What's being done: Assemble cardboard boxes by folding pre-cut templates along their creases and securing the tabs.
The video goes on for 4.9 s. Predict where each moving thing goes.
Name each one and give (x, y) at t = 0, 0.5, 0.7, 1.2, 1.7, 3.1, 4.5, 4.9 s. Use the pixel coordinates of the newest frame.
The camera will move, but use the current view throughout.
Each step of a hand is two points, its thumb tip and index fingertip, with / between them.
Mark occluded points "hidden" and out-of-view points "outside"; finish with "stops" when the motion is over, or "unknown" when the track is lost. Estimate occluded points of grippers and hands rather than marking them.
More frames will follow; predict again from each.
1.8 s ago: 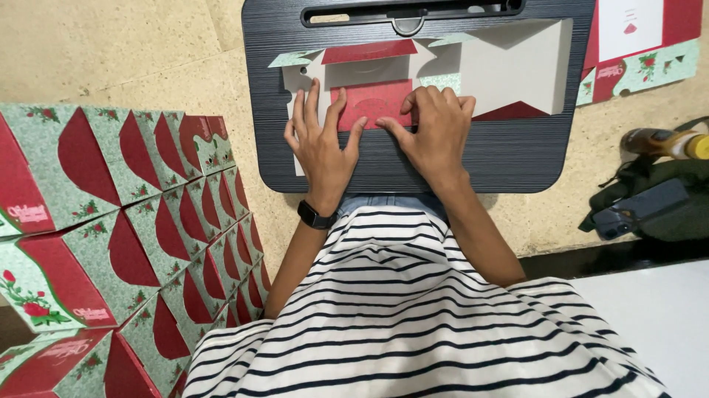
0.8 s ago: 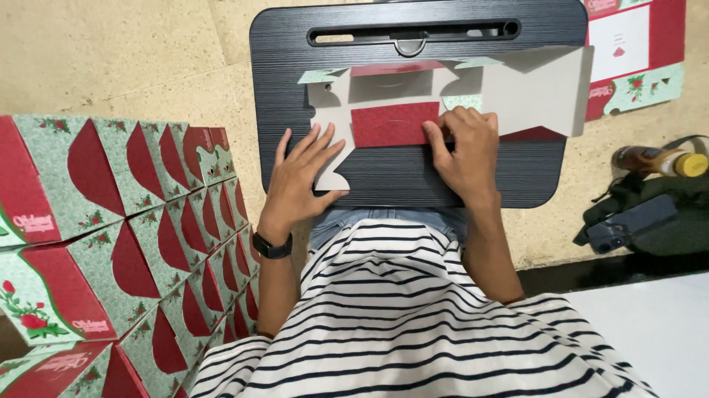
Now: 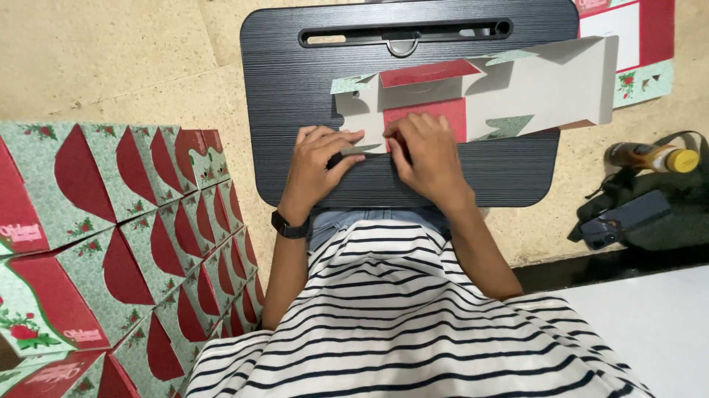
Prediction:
red and green floral cardboard box: (465, 102) (465, 101) (466, 99) (466, 99) (465, 99) (437, 159) (316, 103) (320, 106)
left hand: (365, 157)/(358, 156) (364, 149)/(342, 109) (369, 147)/(336, 107) (366, 144)/(344, 117) (355, 135)/(345, 120) (310, 161)/(335, 142) (322, 144)/(312, 144) (318, 165)/(321, 166)
right hand: (389, 140)/(388, 135) (376, 151)/(383, 145) (373, 149)/(383, 144) (368, 146)/(383, 142) (375, 152)/(381, 144) (364, 251)/(364, 249) (407, 181)/(423, 146) (433, 146)/(432, 149)

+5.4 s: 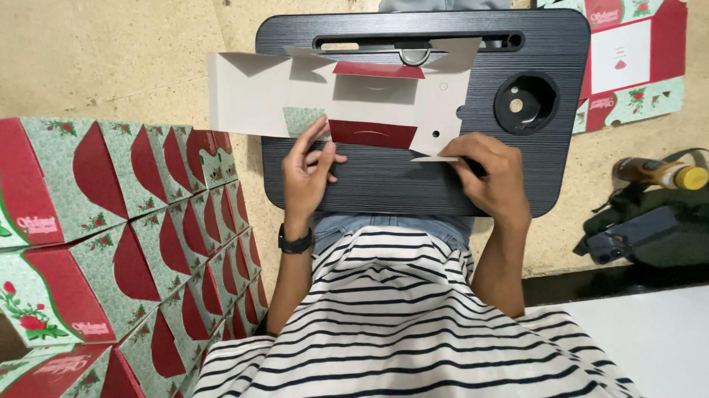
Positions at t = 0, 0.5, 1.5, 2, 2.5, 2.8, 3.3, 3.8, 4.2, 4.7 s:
red and green floral cardboard box: (341, 102) (339, 120) (341, 129) stops
left hand: (330, 144)/(323, 120) (356, 151)/(360, 154) (362, 161)/(363, 163) (360, 162)/(362, 163) (366, 159)/(367, 159) (366, 156)/(369, 158) (365, 157)/(366, 157) (361, 156)/(363, 156) (368, 159)/(370, 159) (358, 157)/(361, 159)
right hand: (446, 152)/(441, 155) (421, 152)/(417, 154) (427, 156)/(432, 157) (427, 158)/(431, 160) (424, 157)/(428, 159) (429, 150)/(435, 152) (429, 152)/(430, 152) (418, 158)/(419, 157) (412, 158)/(406, 162) (411, 158)/(414, 142)

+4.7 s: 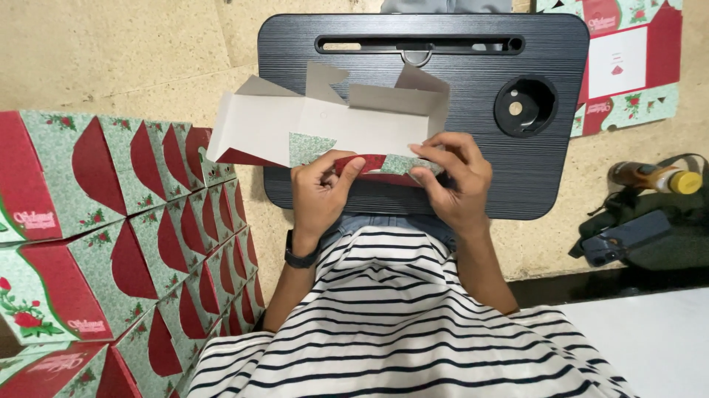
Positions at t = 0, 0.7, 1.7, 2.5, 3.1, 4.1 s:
red and green floral cardboard box: (341, 130) (352, 139) (365, 143) (364, 142) (366, 143) (396, 129)
left hand: (358, 160)/(360, 162) (327, 154)/(323, 144) (372, 179)/(359, 157) (371, 170)/(357, 149) (380, 174)/(389, 166) (396, 195)/(402, 155)
right hand: (411, 162)/(414, 146) (426, 166)/(433, 184) (418, 164)/(431, 190) (415, 171)/(430, 195) (418, 170)/(431, 191) (405, 167)/(420, 185)

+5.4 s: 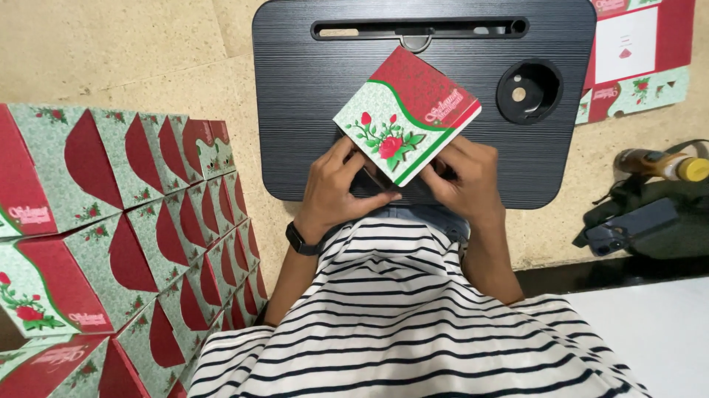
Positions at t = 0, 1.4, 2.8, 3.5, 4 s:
red and green floral cardboard box: (407, 122) (390, 145) (396, 120) (421, 130) (412, 127)
left hand: (398, 196)/(369, 174) (334, 182)/(320, 196) (333, 148)/(328, 154) (396, 197)/(397, 190) (374, 173)/(380, 170)
right hand: (415, 158)/(426, 163) (427, 164)/(405, 149) (426, 159)/(411, 166) (403, 182)/(408, 190) (416, 166)/(420, 146)

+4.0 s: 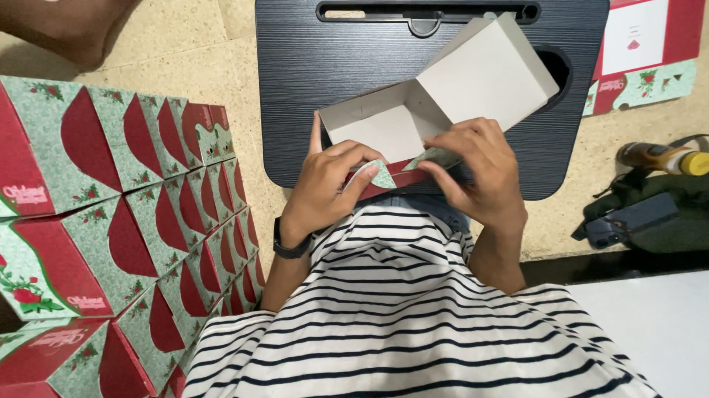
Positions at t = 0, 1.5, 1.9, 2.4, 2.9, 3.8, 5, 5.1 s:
red and green floral cardboard box: (419, 119) (434, 119) (439, 119) (442, 118) (433, 131) (427, 126) stops
left hand: (378, 166)/(384, 163) (394, 173)/(394, 174) (393, 171)/(395, 169) (394, 171)/(399, 169) (381, 172)/(386, 167) (380, 164)/(374, 160) (391, 157)/(396, 150) (393, 160)/(399, 149)
right hand: (422, 159)/(427, 139) (414, 172)/(414, 174) (416, 160)/(418, 166) (410, 164)/(406, 177) (387, 212)/(387, 155) (390, 195)/(398, 149) stops

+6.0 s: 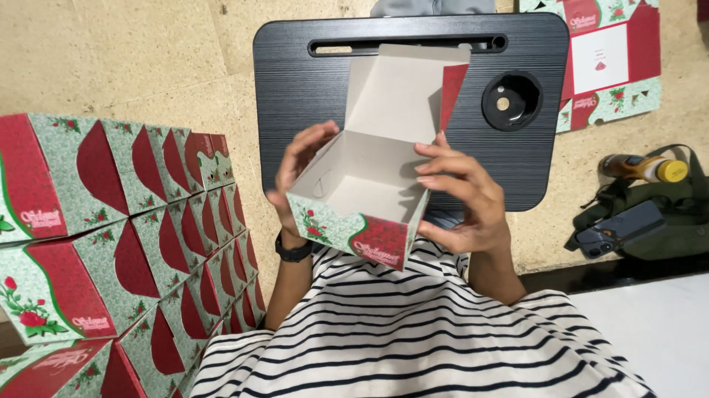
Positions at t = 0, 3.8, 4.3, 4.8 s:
red and green floral cardboard box: (377, 171) (377, 146) stops
left hand: (266, 202)/(321, 135) (360, 187)/(331, 147) stops

